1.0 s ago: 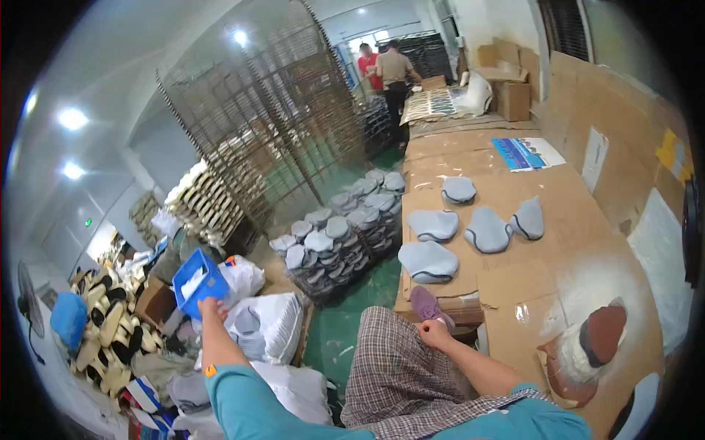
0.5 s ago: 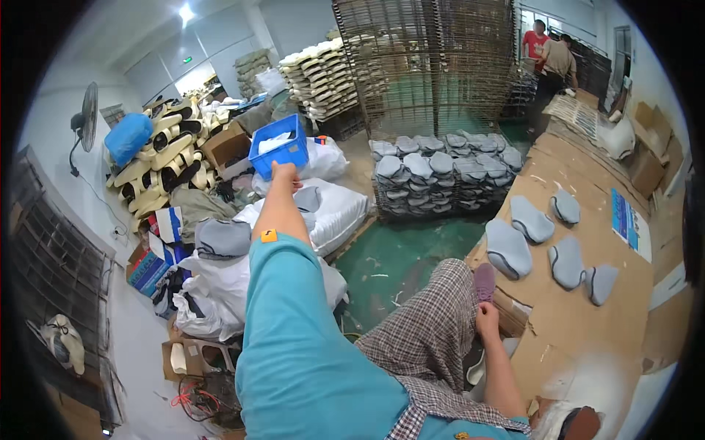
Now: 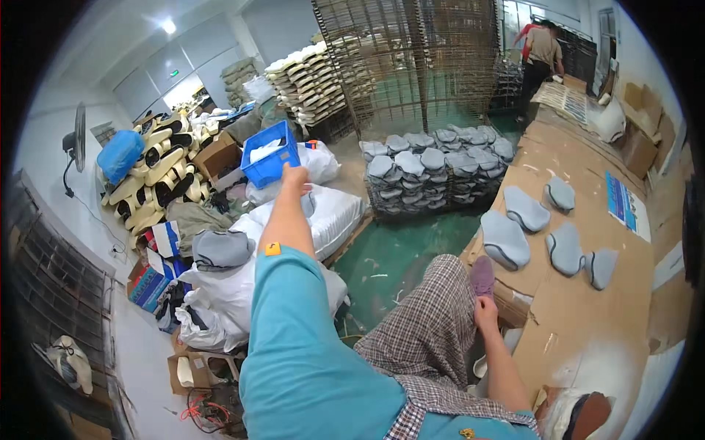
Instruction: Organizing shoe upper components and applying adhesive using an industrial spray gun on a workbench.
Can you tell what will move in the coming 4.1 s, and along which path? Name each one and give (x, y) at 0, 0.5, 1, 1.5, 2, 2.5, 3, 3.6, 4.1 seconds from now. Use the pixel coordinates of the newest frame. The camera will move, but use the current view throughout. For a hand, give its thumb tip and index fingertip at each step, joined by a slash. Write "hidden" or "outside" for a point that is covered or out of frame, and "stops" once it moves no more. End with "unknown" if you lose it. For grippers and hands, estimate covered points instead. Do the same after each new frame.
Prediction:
left hand: (306, 173)/(290, 165) (473, 240)/(465, 214) (461, 246)/(453, 221) (475, 243)/(462, 224) (476, 249)/(471, 233) (455, 250)/(453, 226) (444, 254)/(441, 231) stops
right hand: (477, 302)/(477, 299) (476, 300)/(476, 301) (476, 300)/(475, 298) (475, 301)/(475, 298) (477, 304)/(475, 299) (457, 313)/(458, 306) (465, 310)/(468, 301) (469, 310)/(471, 301) (473, 310)/(473, 302)

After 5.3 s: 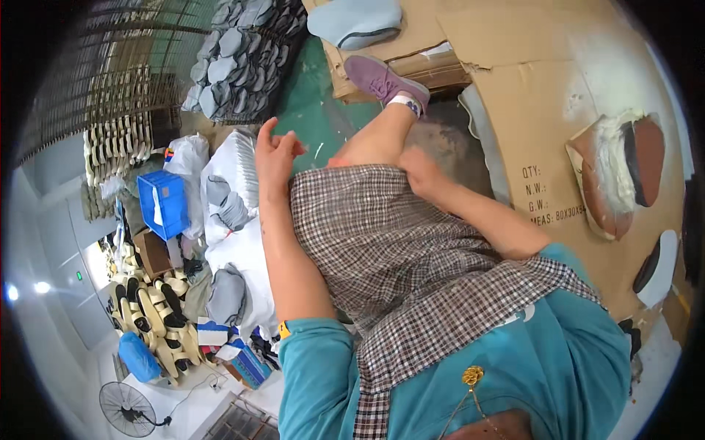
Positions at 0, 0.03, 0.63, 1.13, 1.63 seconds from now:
left hand: (293, 135)/(279, 122) (292, 136)/(279, 124) (291, 139)/(280, 127) (290, 146)/(280, 135) (284, 118)/(280, 108)
right hand: (411, 170)/(399, 162) (415, 175)/(403, 168) (412, 150)/(403, 142) (407, 179)/(400, 165) (447, 214)/(431, 197)

